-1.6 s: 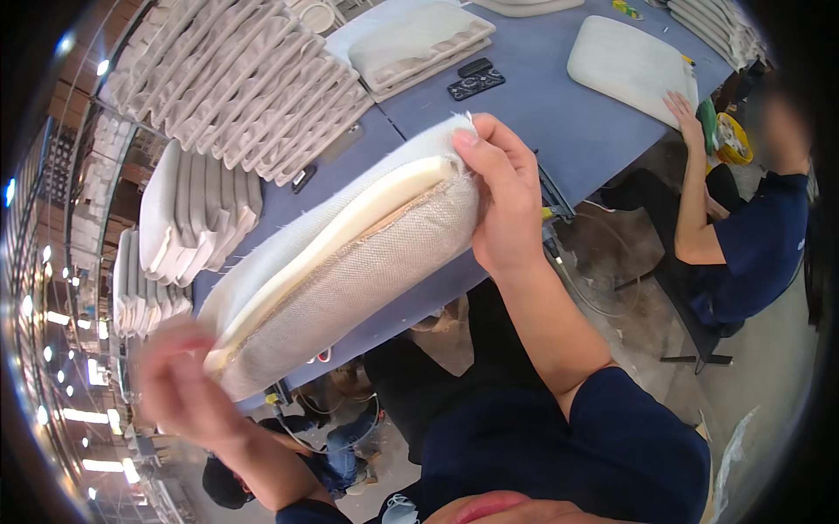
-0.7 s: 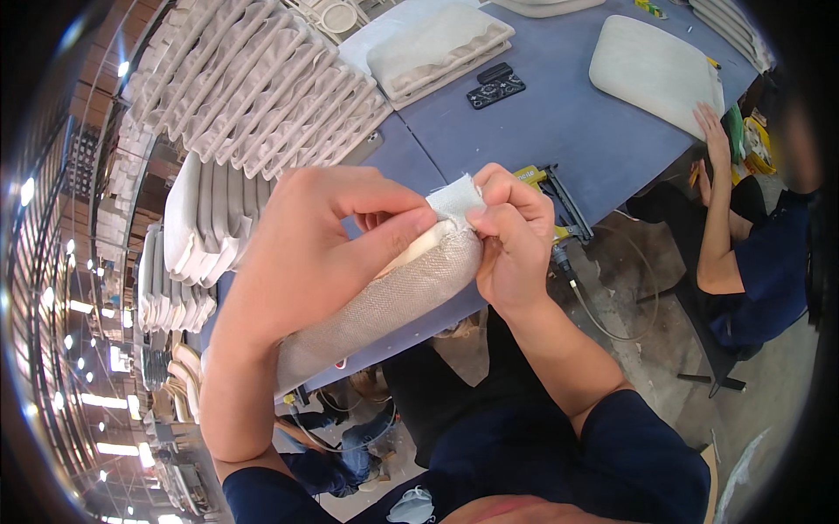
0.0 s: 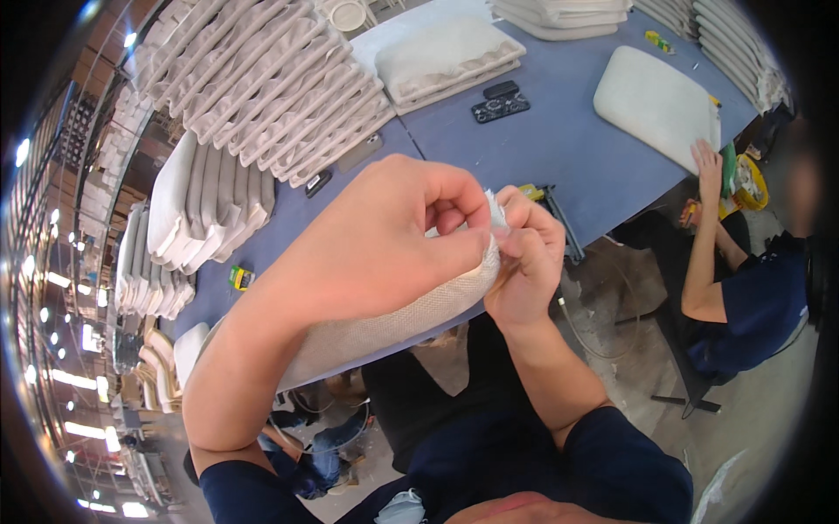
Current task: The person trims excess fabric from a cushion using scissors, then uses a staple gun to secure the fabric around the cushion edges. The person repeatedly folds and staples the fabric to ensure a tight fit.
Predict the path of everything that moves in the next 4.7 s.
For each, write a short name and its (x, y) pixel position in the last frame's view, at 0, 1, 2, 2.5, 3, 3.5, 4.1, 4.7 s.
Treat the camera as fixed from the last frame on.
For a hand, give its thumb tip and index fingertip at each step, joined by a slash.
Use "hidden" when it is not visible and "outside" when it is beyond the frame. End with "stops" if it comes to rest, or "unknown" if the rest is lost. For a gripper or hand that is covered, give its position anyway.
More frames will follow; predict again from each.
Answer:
beige fabric-covered foam cushion: (387, 321) (358, 326) (273, 352) (247, 346) (256, 378) (270, 363) (268, 366) (278, 367)
red and white scissors: (316, 357) (316, 357) (316, 357) (316, 357) (315, 339) (221, 393) (210, 397) (216, 399)
left hand: (475, 247)/(461, 244) (231, 387)/(230, 359) (277, 353)/(260, 327) (301, 345)/(302, 333) (323, 354)/(311, 351) (218, 405)/(205, 396) (194, 410)/(186, 392) (194, 417)/(188, 396)
right hand: (497, 235)/(510, 244) (548, 211)/(506, 164) (263, 362)/(218, 342) (216, 332)/(223, 321) (249, 382)/(243, 367) (234, 354)/(251, 340) stops

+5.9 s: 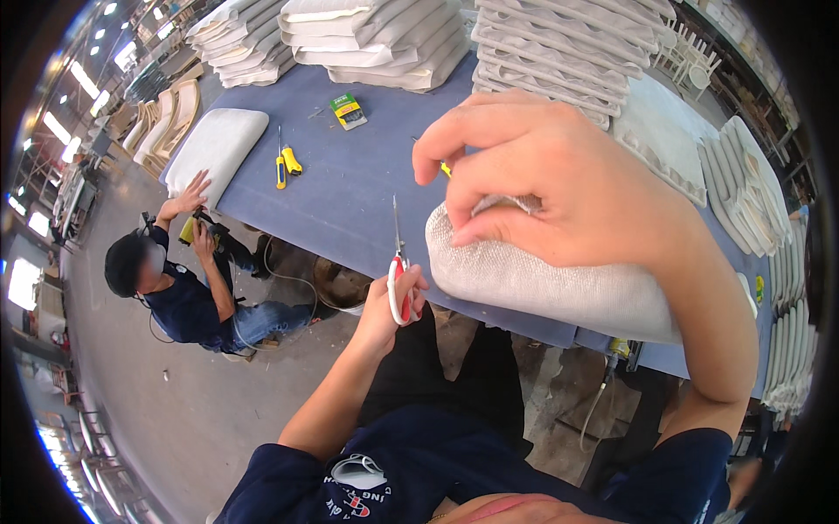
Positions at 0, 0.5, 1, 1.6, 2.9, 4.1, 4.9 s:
beige fabric-covered foam cushion: (564, 282) (595, 253) (573, 274) (558, 262) (504, 284) (494, 287) (488, 280)
red and white scissors: (400, 265) (329, 257) (446, 290) (573, 344) (593, 344) (607, 332) (601, 319)
left hand: (415, 267)/(423, 286) (343, 244)/(360, 257) (443, 292)/(498, 273) (640, 402)/(670, 357) (650, 420)/(701, 350) (688, 389)/(719, 289) (693, 354)/(712, 266)
right hand: (477, 232)/(474, 211) (469, 254)/(408, 172) (426, 195)/(402, 164) (481, 217)/(448, 188) (497, 233)/(483, 218) (499, 227)/(478, 216) (497, 227)/(475, 219)

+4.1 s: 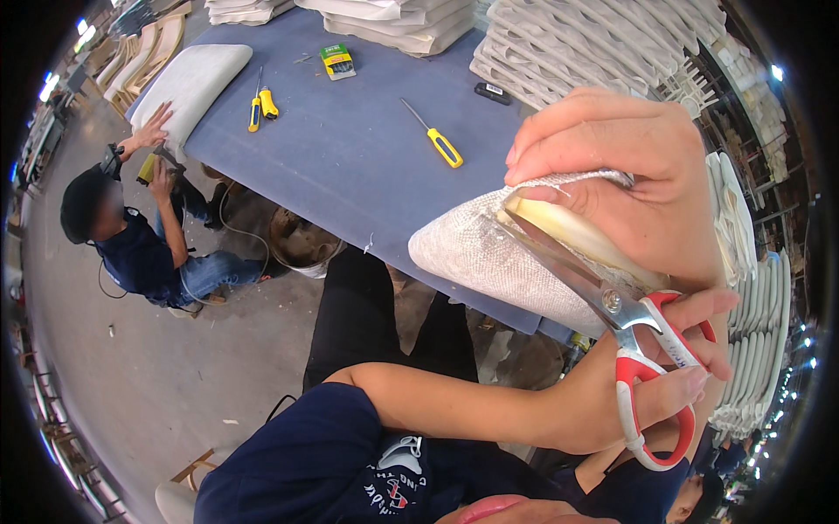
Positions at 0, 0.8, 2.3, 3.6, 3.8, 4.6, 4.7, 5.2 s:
beige fabric-covered foam cushion: (524, 259) (518, 251) (566, 231) (567, 236) (574, 249) (553, 265) (557, 265) (570, 268)
red and white scissors: (623, 321) (623, 309) (440, 320) (375, 193) stops
left hand: (693, 382)/(717, 298) (704, 350)/(715, 277) (510, 340)/(530, 328) (504, 243)/(484, 161) (505, 241)/(482, 158) (506, 251)/(481, 167) (497, 255)/(474, 167) (480, 186)/(477, 144)
right hand: (545, 195)/(529, 178) (540, 195)/(525, 180) (545, 103)/(522, 72) (516, 156)/(515, 144) (509, 159)/(514, 144) (505, 169)/(501, 156) (501, 189)/(503, 169) (517, 180)/(525, 167)

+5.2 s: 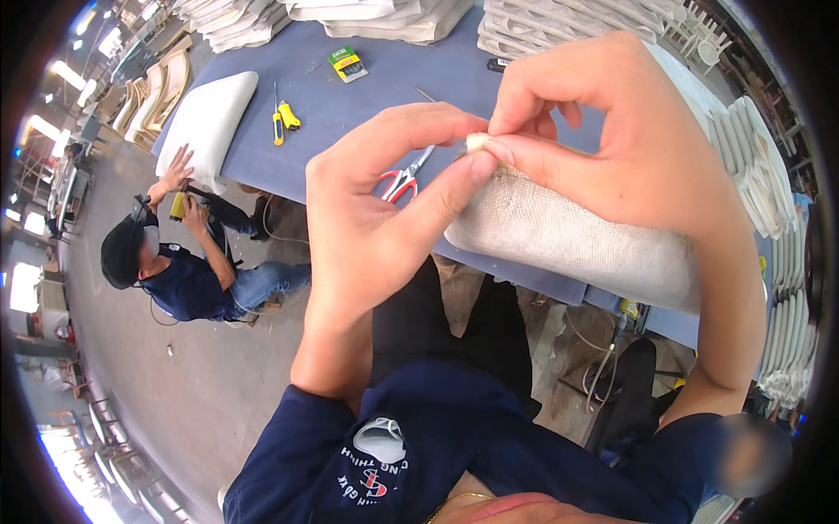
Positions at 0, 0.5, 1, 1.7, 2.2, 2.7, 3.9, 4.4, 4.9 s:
beige fabric-covered foam cushion: (577, 236) (571, 221) (577, 218) (576, 241) (606, 231) (601, 206) (638, 221) (614, 189) (587, 214)
small white foam scrap: hidden (482, 137) (461, 134) (441, 145) (318, 191) (356, 243) hidden hidden hidden
left hand: (478, 166)/(468, 126) (472, 143)/(468, 128) (437, 134)/(438, 122) (407, 139)/(424, 135) (304, 195)/(309, 165) (350, 262)/(345, 235) (385, 180)/(388, 133) (306, 101)/(281, 64) (713, 231)/(713, 204)
right hand: (509, 154)/(515, 140) (525, 141)/(533, 134) (526, 147)/(540, 129) (527, 169)/(557, 165) (559, 172)/(591, 179) (537, 101)/(540, 116) (693, 296)/(724, 278) (634, 249)/(678, 236) (609, 260)/(659, 240)

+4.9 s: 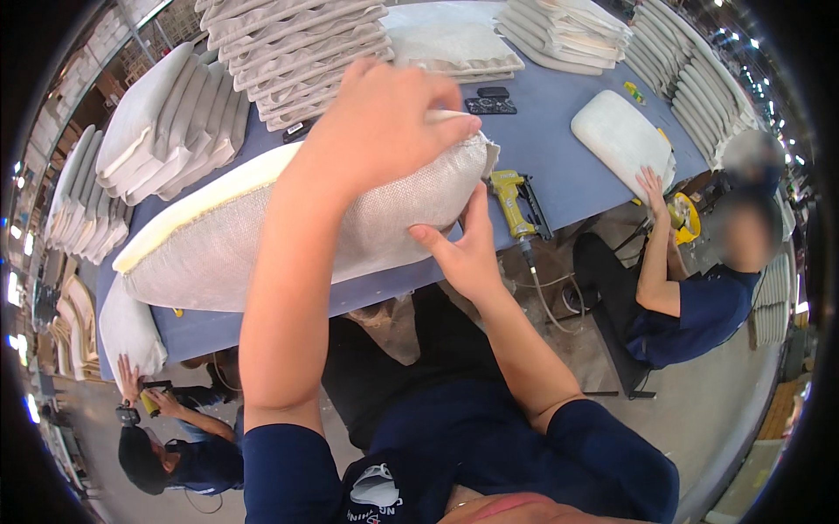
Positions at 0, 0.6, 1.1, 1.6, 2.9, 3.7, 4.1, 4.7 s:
beige fabric-covered foam cushion: (334, 223) (259, 234) (255, 229) (264, 225) (266, 219) (273, 238) (313, 237) (339, 332)
left hand: (461, 124)/(445, 105) (454, 139)/(449, 123) (445, 140)/(437, 126) (453, 136)/(443, 120) (448, 118)/(437, 104) (493, 168)/(478, 160) (362, 372)/(368, 370) (165, 381)/(180, 347)
right hand: (415, 226)/(460, 169) (481, 144)/(487, 126) (492, 141)/(487, 137) (498, 140)/(498, 131) (555, 153)/(531, 163) (448, 237)/(480, 190) (436, 247)/(448, 218) (442, 326)/(467, 295)

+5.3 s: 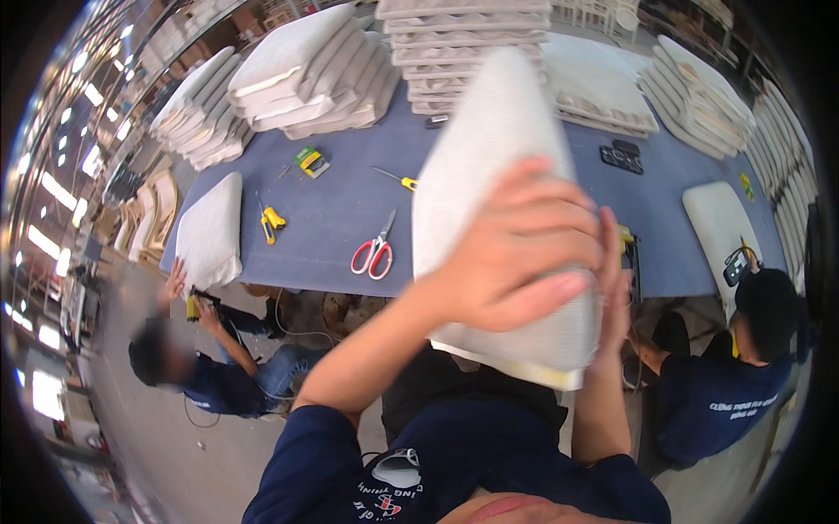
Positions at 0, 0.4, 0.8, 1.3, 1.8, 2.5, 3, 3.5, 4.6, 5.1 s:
beige fabric-covered foam cushion: (498, 216) (511, 283) (518, 284) (522, 275) (479, 209) (473, 225) (481, 234) stops
red and white scissors: (376, 248) (376, 248) (376, 248) (376, 248) (376, 248) (376, 248) (377, 272) (467, 324) (542, 359) (546, 359)
long yellow-handled screwdriver: (404, 181) (404, 181) (387, 176) (326, 200) stops
left hand: (574, 304)/(576, 266) (447, 186)/(436, 181) (384, 198)/(382, 193) (420, 276)/(413, 280) (362, 220)/(372, 226) (368, 264)/(360, 252) (361, 294)/(343, 288) (480, 349)/(471, 352) (547, 383)/(547, 385) (547, 385)/(549, 385)
right hand: (615, 274)/(595, 224) (619, 342)/(604, 323) (624, 336)/(612, 324) (621, 329)/(617, 309) (610, 231)/(592, 230) (555, 301)/(560, 300) (553, 317)/(553, 328) (558, 324)/(556, 335) (561, 326)/(562, 339) (562, 328)/(561, 339)

